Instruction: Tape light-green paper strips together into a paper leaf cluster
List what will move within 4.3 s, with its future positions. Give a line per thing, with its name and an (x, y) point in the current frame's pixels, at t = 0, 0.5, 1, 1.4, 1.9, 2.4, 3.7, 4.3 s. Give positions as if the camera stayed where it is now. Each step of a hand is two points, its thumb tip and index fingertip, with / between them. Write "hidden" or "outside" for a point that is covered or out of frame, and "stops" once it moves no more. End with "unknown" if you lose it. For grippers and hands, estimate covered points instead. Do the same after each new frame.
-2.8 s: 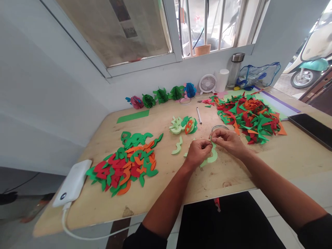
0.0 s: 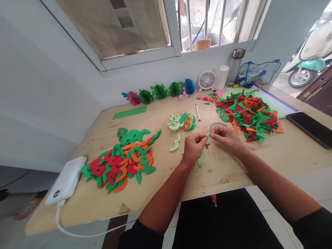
blue-handled thread snips: hidden hidden hidden hidden hidden hidden (234, 143) (230, 137)
right hand: (209, 135)/(212, 137) (209, 136)/(211, 138) (209, 137)/(211, 138) (209, 138)/(211, 139) (209, 137)/(211, 139) (209, 135)/(211, 137) (235, 116)/(233, 119) (227, 137)/(229, 135)

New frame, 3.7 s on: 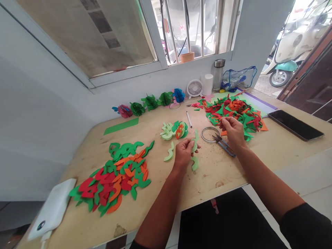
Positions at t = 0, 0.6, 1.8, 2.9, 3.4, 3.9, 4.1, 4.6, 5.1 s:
light-green curved paper strip: (196, 140) (198, 141) (187, 148) stops
thin roll of tape: (211, 135) (211, 135) (213, 135) (213, 126) (216, 127) (216, 128) (216, 128) (215, 129) (213, 133)
blue-handled thread snips: (224, 145) (220, 140) (241, 137) (231, 135) (230, 131) (231, 129) (231, 130) (230, 130) (227, 132)
left hand: (195, 141)/(197, 140) (198, 144)/(199, 140) (217, 143)/(217, 141) (215, 133)/(214, 124) (215, 134)/(218, 126) stops
right hand: (221, 119)/(220, 122) (218, 140)/(220, 137) (235, 124)/(233, 126) (227, 130)/(223, 127) (226, 131)/(221, 127) (225, 132)/(221, 128) (226, 131)/(221, 128) (225, 132)/(220, 129) (224, 133)/(218, 129)

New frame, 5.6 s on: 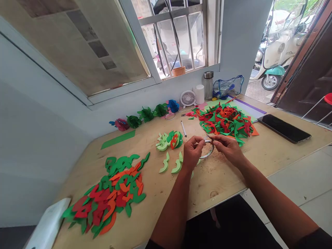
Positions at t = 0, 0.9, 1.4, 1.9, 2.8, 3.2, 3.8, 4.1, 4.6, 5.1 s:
blue-handled thread snips: (214, 141) (214, 140) (214, 140) (213, 141) (213, 141) (213, 142) (215, 139) (218, 142) (223, 141) (221, 139)
left hand: (205, 141)/(204, 142) (206, 141)/(205, 144) (207, 142)/(206, 145) (207, 141)/(206, 145) (205, 140)/(204, 143) (205, 140)/(204, 143) (205, 141)/(205, 142) (210, 144)/(210, 144) (211, 144)/(211, 137) (205, 141)/(206, 142)

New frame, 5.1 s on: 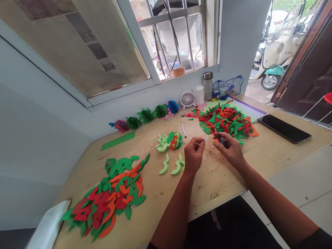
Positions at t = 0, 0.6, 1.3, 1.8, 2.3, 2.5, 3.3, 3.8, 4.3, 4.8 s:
blue-handled thread snips: (221, 140) (216, 143) (216, 144) (216, 143) (215, 143) (215, 144) (215, 144) (216, 143) (218, 143) (214, 145)
left hand: (205, 142)/(206, 143) (207, 143)/(207, 144) (208, 144)/(208, 145) (208, 144)/(208, 145) (207, 143)/(207, 144) (208, 144)/(209, 144) (209, 145)/(210, 146) (209, 145)/(210, 145) (208, 146)/(210, 137) (198, 141)/(200, 137)
right hand: (213, 143)/(213, 138) (210, 145)/(211, 147) (211, 145)/(212, 148) (211, 144)/(212, 147) (210, 145)/(211, 147) (209, 146)/(211, 147) (210, 145)/(212, 148) (211, 144)/(212, 147) stops

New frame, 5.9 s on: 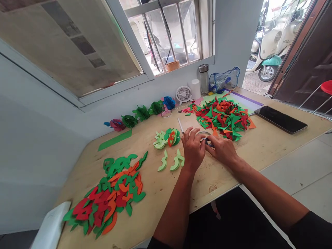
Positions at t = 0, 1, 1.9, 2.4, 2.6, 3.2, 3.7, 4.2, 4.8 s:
left hand: (203, 141)/(206, 138) (201, 140)/(204, 138) (201, 141)/(203, 140) (201, 139)/(202, 139) (200, 139)/(202, 135) (202, 142)/(207, 136) (203, 141)/(205, 135) (205, 140)/(209, 132) (202, 140)/(201, 129)

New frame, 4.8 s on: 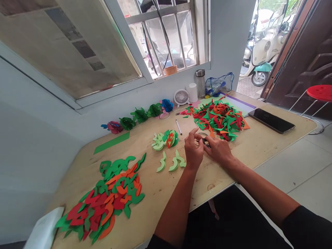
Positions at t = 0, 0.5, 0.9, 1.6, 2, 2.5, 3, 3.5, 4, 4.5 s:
light-green curved paper strip: (181, 158) (181, 158) (181, 158) (181, 158) (181, 158) (181, 158) (181, 158) (181, 158) (181, 158) (190, 151)
blue-handled thread snips: (206, 142) (209, 141) (211, 145) (210, 144) (211, 146) (210, 147) (210, 147) (220, 151) stops
left hand: (199, 140)/(198, 129) (192, 136)/(186, 129) (186, 135)/(181, 130) (183, 137)/(179, 131) (187, 144)/(182, 137) (182, 150)/(178, 141) (180, 148)/(176, 140) (179, 148)/(176, 140) (183, 149)/(179, 139) (193, 154)/(190, 142)
right hand: (203, 144)/(206, 142) (208, 145)/(211, 142) (210, 147)/(213, 143) (213, 143)/(213, 142) (214, 143)/(213, 143) (213, 143)/(213, 144) (208, 144)/(207, 144) (188, 152)/(189, 153) (190, 151)/(194, 153) (198, 144)/(201, 146)

